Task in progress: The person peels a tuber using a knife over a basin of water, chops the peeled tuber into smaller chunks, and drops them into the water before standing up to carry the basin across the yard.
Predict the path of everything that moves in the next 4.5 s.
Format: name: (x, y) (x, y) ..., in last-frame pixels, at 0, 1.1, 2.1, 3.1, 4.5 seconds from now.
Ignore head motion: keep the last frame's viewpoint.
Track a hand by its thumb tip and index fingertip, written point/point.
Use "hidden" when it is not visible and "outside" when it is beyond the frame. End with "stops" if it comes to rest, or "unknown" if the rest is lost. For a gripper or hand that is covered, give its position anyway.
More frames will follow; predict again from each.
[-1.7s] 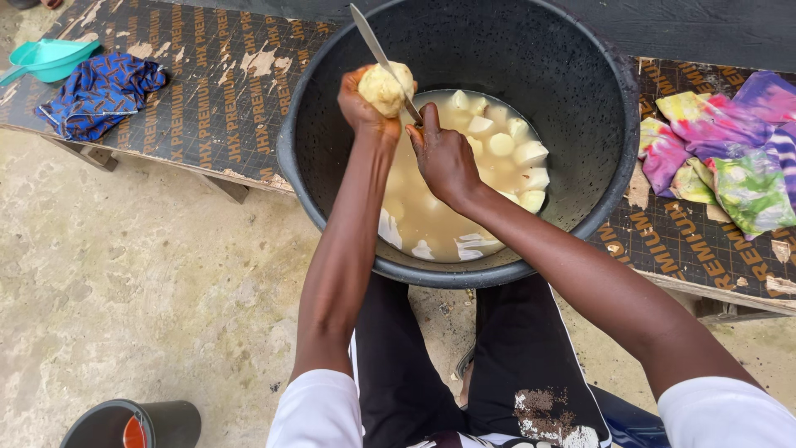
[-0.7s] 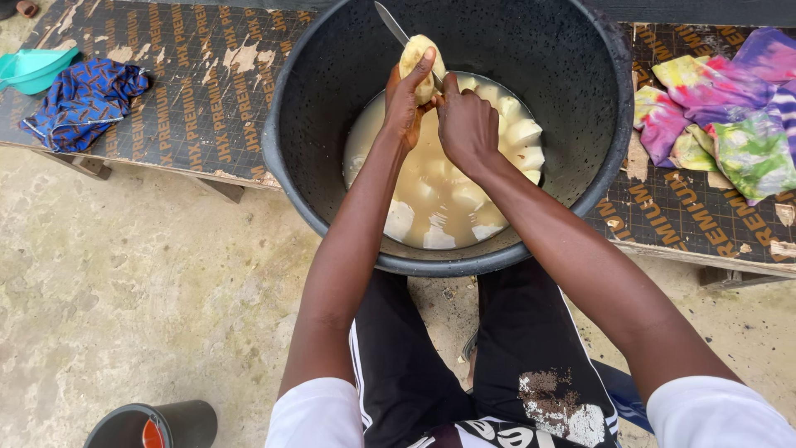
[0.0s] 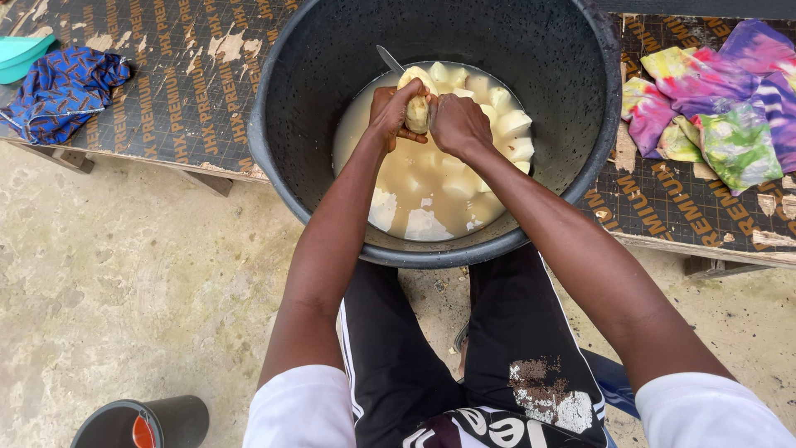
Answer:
knife with wooden handle: (410, 82) (473, 63) (425, 90) (418, 94) (449, 103)
peeled tuber: (417, 100) (448, 157) (394, 87) (407, 94) (439, 91)
left hand: (423, 84)/(426, 94) (450, 137)/(449, 140) (370, 52)/(398, 41) (364, 45)/(408, 59) (435, 99)/(434, 55)
right hand: (431, 98)/(441, 124) (481, 55)/(471, 91) (440, 117)/(450, 118) (439, 134)/(453, 132) (458, 95)/(461, 132)

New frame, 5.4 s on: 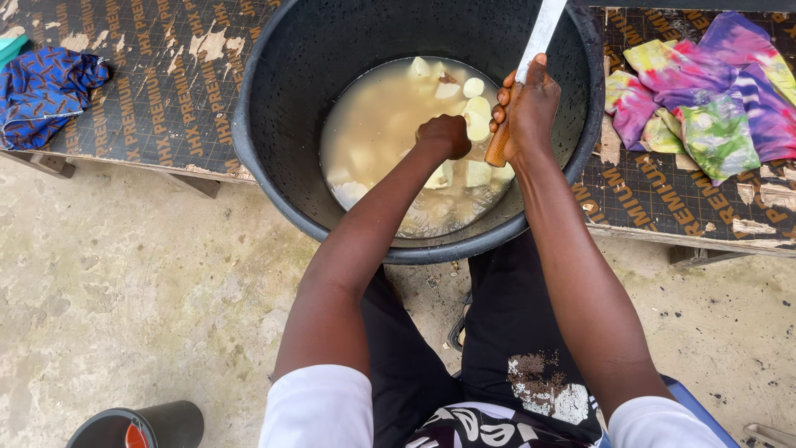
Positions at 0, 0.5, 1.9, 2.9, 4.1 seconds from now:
knife with wooden handle: (529, 62) (525, 47) (427, 70) (413, 65) (406, 86)
peeled tuber half: (478, 119) (469, 109) (390, 85) (394, 75) (360, 121)
left hand: (461, 143)/(453, 138) (478, 138)/(475, 129) (379, 64)/(387, 55) (390, 60)/(405, 36) (327, 40)/(412, 60)
right hand: (545, 54)/(514, 85) (533, 54)/(501, 89) (443, 101)/(452, 107) (434, 109)/(447, 105) (424, 128)/(435, 118)

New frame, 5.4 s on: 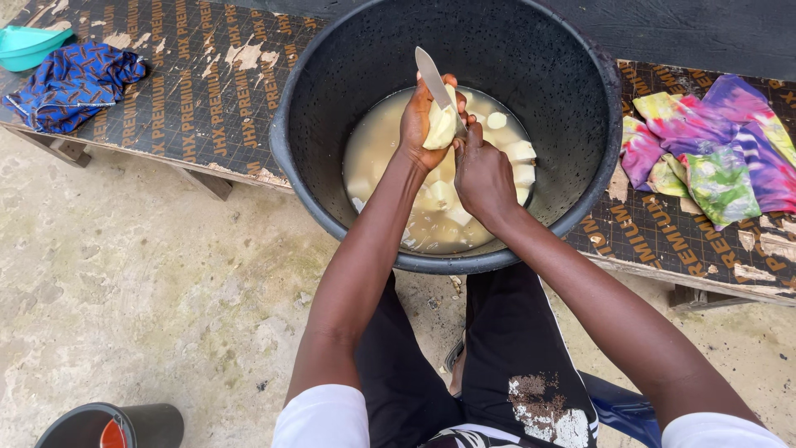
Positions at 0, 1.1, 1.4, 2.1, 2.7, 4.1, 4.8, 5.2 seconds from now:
knife with wooden handle: (448, 105) (436, 100) (441, 106) (478, 99) (509, 100) (470, 115) (474, 122) (478, 106)
peeled tuber half: (440, 119) (439, 109) (448, 113) (449, 109) (459, 116) (443, 127) (442, 131) (444, 114)
left hand: (416, 69)/(457, 81) (369, 77)/(450, 81) (440, 79)/(449, 88) (447, 102)/(461, 70) (452, 99)/(464, 80) (442, 104)/(453, 96) (434, 110)/(438, 114) (440, 100)/(428, 97)
right hand: (454, 142)/(470, 126) (452, 143)/(465, 134) (461, 133)/(472, 142) (484, 100)/(481, 135) (485, 116)/(493, 115) (457, 136)/(485, 149) (468, 132)/(482, 142) (475, 126)/(487, 128)

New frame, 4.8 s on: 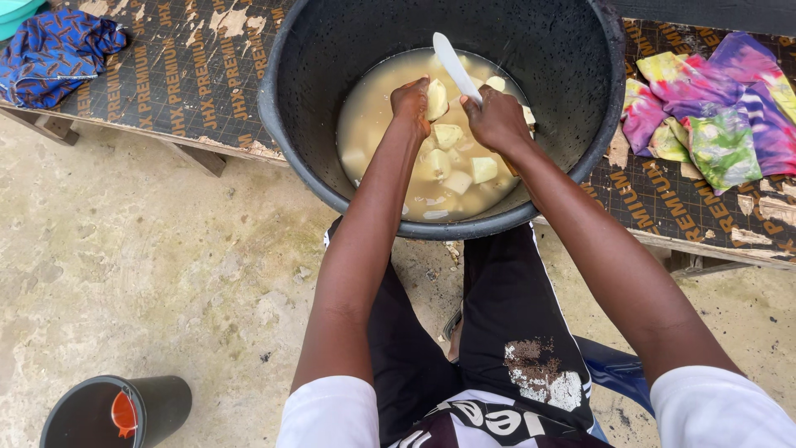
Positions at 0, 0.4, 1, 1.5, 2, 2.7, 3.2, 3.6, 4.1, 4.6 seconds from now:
knife with wooden handle: (469, 87) (473, 69) (483, 64) (487, 54) (486, 47) (444, 60) (456, 77) (476, 54) (459, 61) (446, 76)
peeled tuber half: (435, 100) (437, 80) (447, 87) (456, 85) (457, 72) (446, 72) (444, 71) (435, 77) (439, 85) (439, 77)
left hand: (427, 77)/(431, 81) (433, 64)/(420, 62) (435, 40)/(463, 61) (442, 47)/(469, 56) (437, 35)/(468, 38) (389, 35)/(454, 51) (412, 26)/(458, 54) (380, 35)/(444, 48) (382, 40)/(442, 64) (401, 33)/(453, 57)
right hand: (462, 99)/(477, 109) (470, 92)/(482, 93) (448, 92)/(478, 91) (461, 73)/(479, 76) (443, 72)/(482, 75) (436, 84)/(458, 97) (461, 69)/(466, 110) (453, 78)/(474, 84) (441, 86)/(466, 89) (441, 85)/(452, 123)

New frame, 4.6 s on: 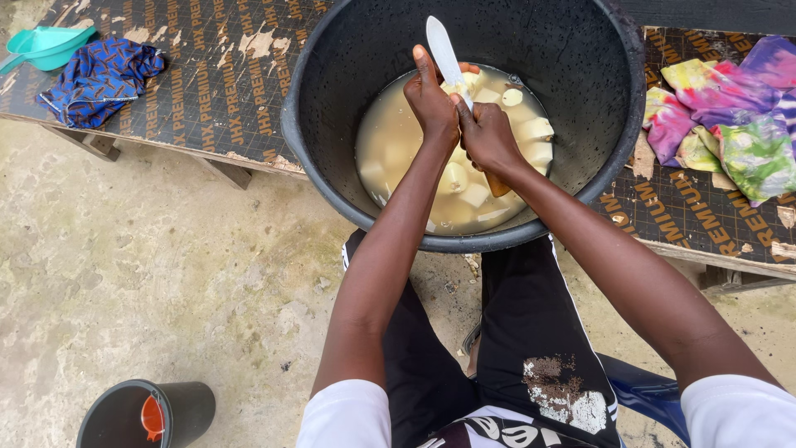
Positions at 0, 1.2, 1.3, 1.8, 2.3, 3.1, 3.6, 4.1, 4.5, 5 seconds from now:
knife with wooden handle: (459, 91) (439, 100) (441, 96) (481, 82) (477, 121) (480, 125) (494, 86) (508, 74) (489, 75) (477, 85)
peeled tuber half: (453, 92) (442, 89) (442, 95) (450, 122) hidden hidden hidden hidden hidden hidden
peeled tuber chunk: hidden hidden hidden hidden hidden (482, 182) (470, 91) (471, 89) (461, 91) (451, 94)
left hand: (415, 52)/(466, 73) (412, 79)/(437, 76) (413, 82)/(433, 79) (444, 91)/(456, 101) (440, 186)/(443, 166) (482, 193)/(486, 167) (482, 117)/(479, 79) (471, 82)/(475, 67) (447, 45)/(473, 63) (420, 59)/(453, 68)
right hand: (454, 100)/(465, 136) (466, 121)/(464, 97) (467, 129)/(466, 96) (497, 125)/(493, 120) (481, 141)/(489, 139) (495, 147)/(492, 141) (473, 101)/(488, 102) (478, 91)/(500, 95) (463, 101)/(478, 97) (465, 90)/(471, 123)

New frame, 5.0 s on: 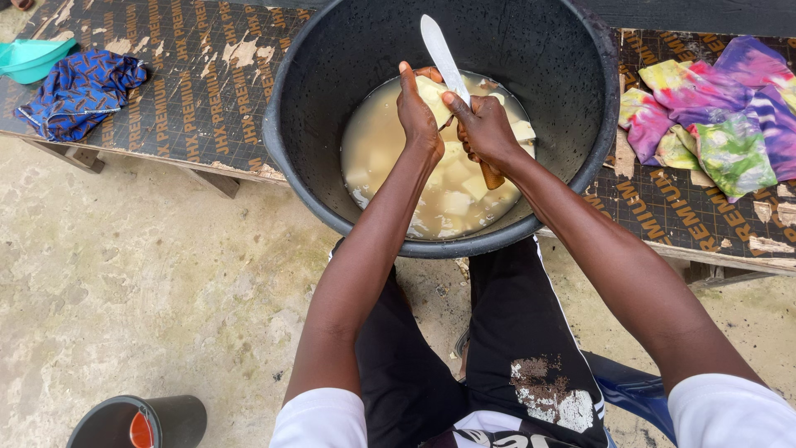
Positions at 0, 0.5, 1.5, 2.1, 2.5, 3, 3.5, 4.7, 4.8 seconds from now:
knife with wooden handle: (458, 90) (468, 76) (451, 88) (460, 109) (471, 91) (456, 87) (454, 89) (451, 99) (452, 100)
peeled tuber chunk: (434, 100) (418, 95) (433, 107) (440, 107) (444, 107) (444, 94) (455, 102) (432, 105) (434, 106)
left hand: (401, 68)/(435, 75) (394, 69)/(420, 56) (399, 83)/(434, 76) (431, 72)/(443, 78) (421, 80)/(441, 79) (432, 87)/(449, 89) (438, 94)/(451, 97) (432, 78)/(427, 61) (434, 81)/(429, 64)
right hand: (445, 95)/(454, 127) (457, 97)/(479, 101) (437, 103)/(461, 119) (454, 88)/(467, 126) (452, 111)/(476, 102) (462, 119)/(478, 92) (463, 121)/(474, 101) (449, 113)/(460, 122) (449, 116)/(458, 125)

